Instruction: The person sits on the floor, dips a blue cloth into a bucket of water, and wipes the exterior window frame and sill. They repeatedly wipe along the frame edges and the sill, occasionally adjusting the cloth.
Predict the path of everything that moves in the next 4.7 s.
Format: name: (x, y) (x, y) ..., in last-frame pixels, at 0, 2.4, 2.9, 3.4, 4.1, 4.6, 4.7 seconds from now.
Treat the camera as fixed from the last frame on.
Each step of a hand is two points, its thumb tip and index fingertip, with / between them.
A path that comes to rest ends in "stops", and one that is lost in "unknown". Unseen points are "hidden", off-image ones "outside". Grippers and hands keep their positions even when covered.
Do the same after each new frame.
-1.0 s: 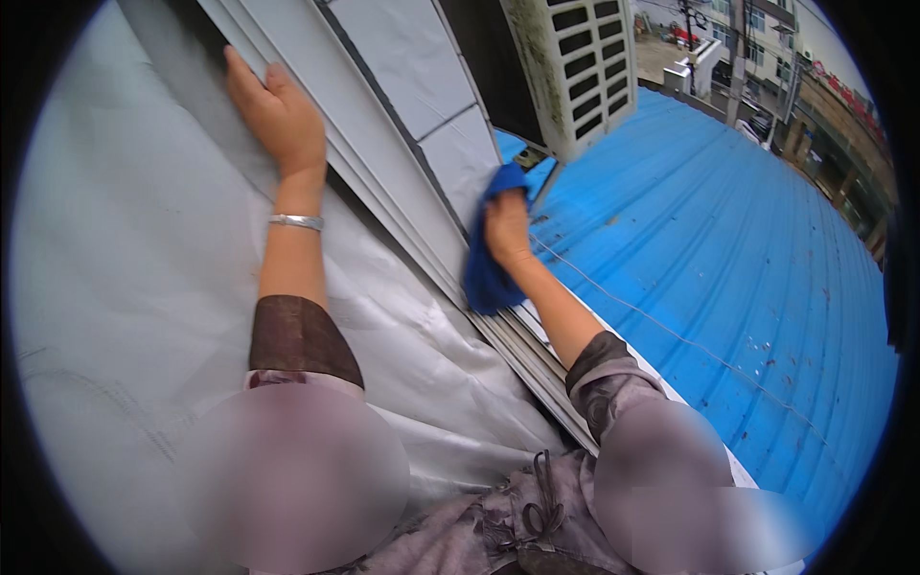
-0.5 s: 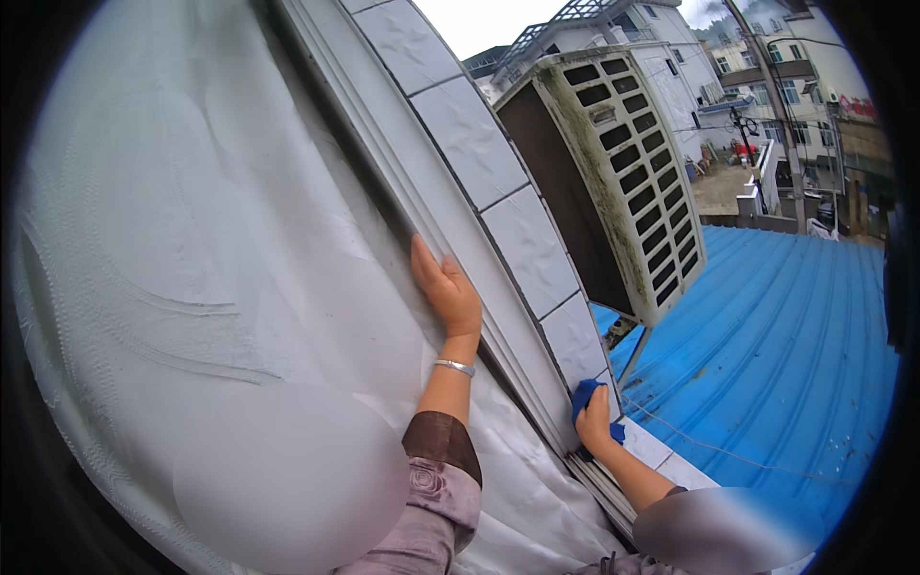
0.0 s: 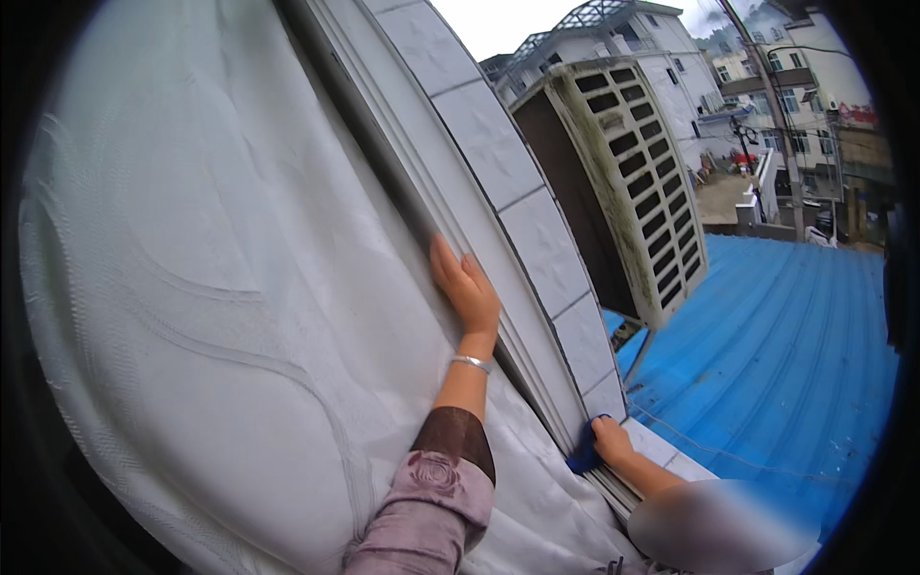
blue cloth: (585, 451) (611, 438) (605, 441) (596, 453) (614, 385) (586, 381) (591, 405)
right hand: (594, 434)/(596, 423) (580, 453)/(575, 444) (569, 461)/(565, 446) (600, 448)/(601, 444) (597, 396)/(600, 387) (582, 400)/(585, 387) (594, 385)/(600, 372)

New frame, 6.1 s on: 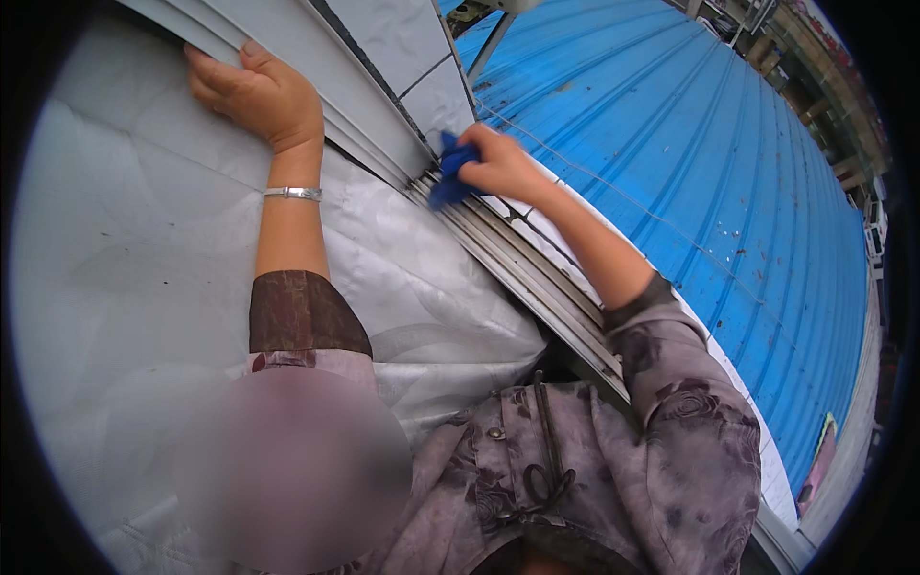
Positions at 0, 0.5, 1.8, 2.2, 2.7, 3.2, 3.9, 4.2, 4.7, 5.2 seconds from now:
blue cloth: (453, 170) (463, 158) (548, 277) (635, 300) (542, 255) (591, 258) (600, 280) (581, 216) (540, 226) (603, 291)
left hand: (257, 44)/(195, 43) (263, 41)/(209, 34) (270, 37)/(224, 39) (282, 36)/(245, 35) (275, 36)/(236, 36) (493, 165)/(483, 135) (521, 208)/(521, 180) (528, 180)/(535, 166) (490, 233)/(499, 234) (586, 329)/(593, 333)
right hand: (467, 164)/(465, 142) (466, 164)/(457, 145) (558, 309)/(547, 296) (632, 311)/(634, 293) (543, 290)/(541, 279) (600, 283)/(592, 268) (598, 233)/(611, 232) (582, 201)/(599, 166) (550, 276)/(544, 274) (630, 363)/(627, 361)

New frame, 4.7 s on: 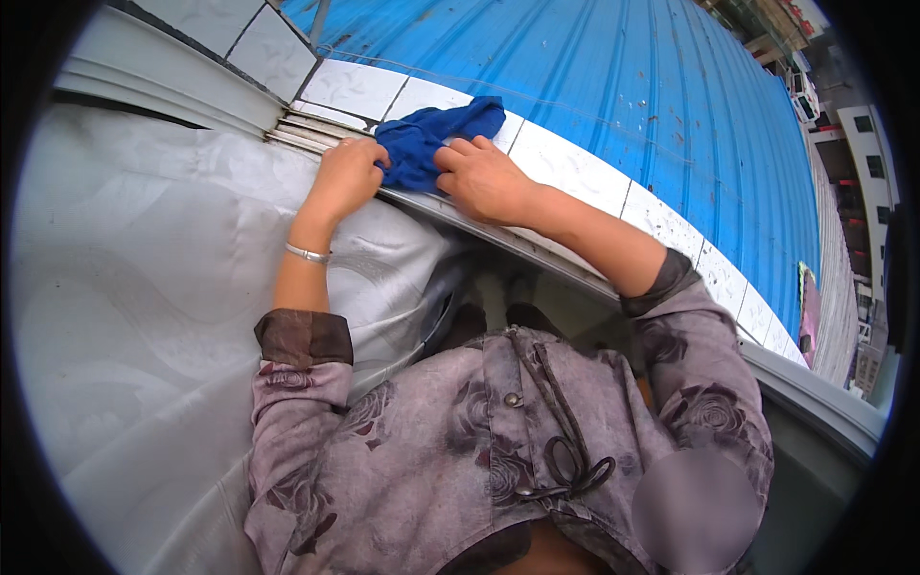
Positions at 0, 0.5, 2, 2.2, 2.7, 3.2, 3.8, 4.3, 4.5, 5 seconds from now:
blue cloth: (427, 139) (526, 186) (664, 264) (655, 248) (716, 93) (687, 101) (523, 212) (592, 250) (636, 268) (610, 257)
left hand: (372, 167)/(384, 166) (521, 236)/(531, 238) (658, 293)/(671, 289) (658, 271)/(672, 272) (691, 59)/(691, 57) (665, 33)/(669, 32) (514, 221)/(521, 211) (613, 271)/(613, 258) (629, 280)/(634, 258) (606, 278)/(598, 266)
right hand: (457, 190)/(451, 191) (587, 259)/(583, 258) (673, 324)/(684, 325) (657, 300)/(659, 305) (758, 130)/(757, 125) (745, 129)/(741, 125) (575, 265)/(575, 262) (656, 302)/(654, 300) (682, 311)/(688, 304) (667, 305)/(681, 301)

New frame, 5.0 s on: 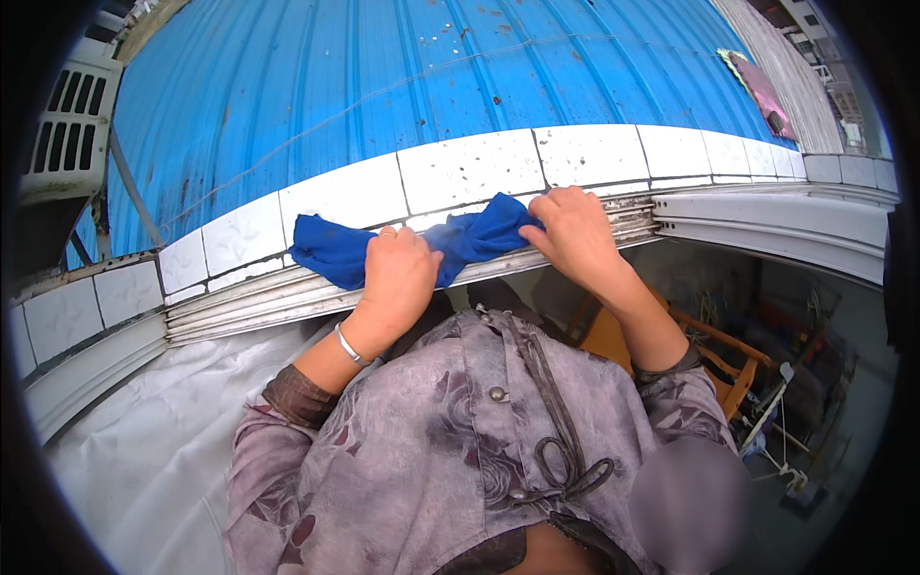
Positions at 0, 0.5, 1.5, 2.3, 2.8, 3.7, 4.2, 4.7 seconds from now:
blue cloth: (424, 241) (451, 230) outside (238, 272) (275, 267) (495, 207) (501, 208) (516, 27)
left hand: (439, 259)/(421, 257) (507, 241)/(507, 238) outside (213, 274)/(209, 265) (293, 288)/(292, 274) (500, 235)/(502, 223) (553, 227)/(555, 225) (470, 1)/outside
right hand: (526, 235)/(541, 219) (554, 226)/(556, 229) outside (288, 288)/(275, 268) (365, 273)/(355, 270) (593, 205)/(606, 205) (589, 217)/(600, 217) (592, 12)/(588, 34)

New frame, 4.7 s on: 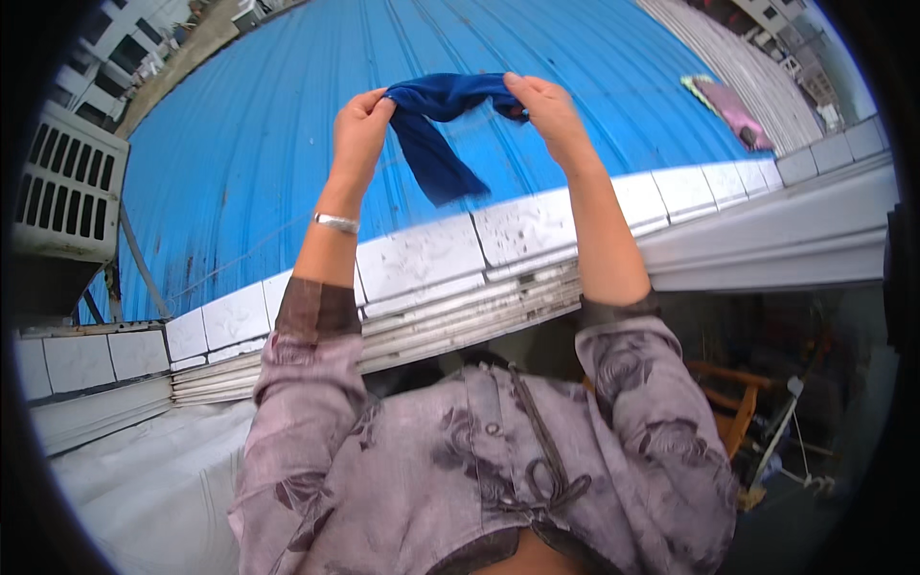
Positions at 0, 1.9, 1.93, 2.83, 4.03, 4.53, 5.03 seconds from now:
blue cloth: (438, 115) (419, 299) (428, 293) (219, 323) (356, 350) (475, 202) (230, 317)
left hand: (394, 99)/(400, 94) (432, 333)/(441, 320) (449, 325)/(459, 314) (163, 281)/(171, 267) (310, 360)/(309, 358) (432, 189)/(446, 187) (181, 308)/(179, 281)
right hand: (502, 83)/(508, 105) (526, 298)/(526, 294) (536, 292)/(536, 288) (251, 294)/(247, 281) (422, 345)/(420, 345) (571, 164)/(559, 162) (304, 285)/(298, 265)

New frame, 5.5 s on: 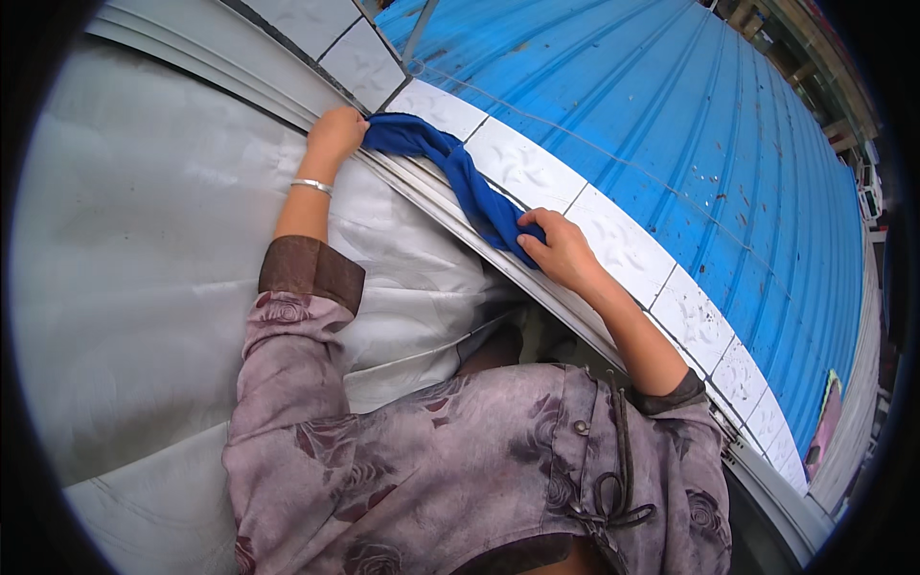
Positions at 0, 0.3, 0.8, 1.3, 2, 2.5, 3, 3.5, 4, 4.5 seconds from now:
blue cloth: (460, 175) (458, 173) (519, 203) (611, 274) (448, 156) (449, 159) (526, 214) (567, 200) (451, 160) (481, 178)
left hand: (367, 124)/(359, 125) (385, 131)/(372, 134) (457, 187)/(441, 187) (582, 256)/(582, 253) (357, 129)/(359, 131) (385, 155)/(382, 160) (509, 249)/(502, 252) (504, 136)/(501, 145) (356, 143)/(359, 146) (424, 199)/(423, 198)
right hand: (522, 237)/(524, 222) (523, 238)/(524, 221) (578, 250)/(576, 231) (637, 289)/(639, 271) (478, 246)/(480, 225) (499, 250)/(501, 231) (578, 271)/(583, 258) (610, 277)/(614, 261) (477, 244)/(474, 230) (536, 243)/(534, 228)

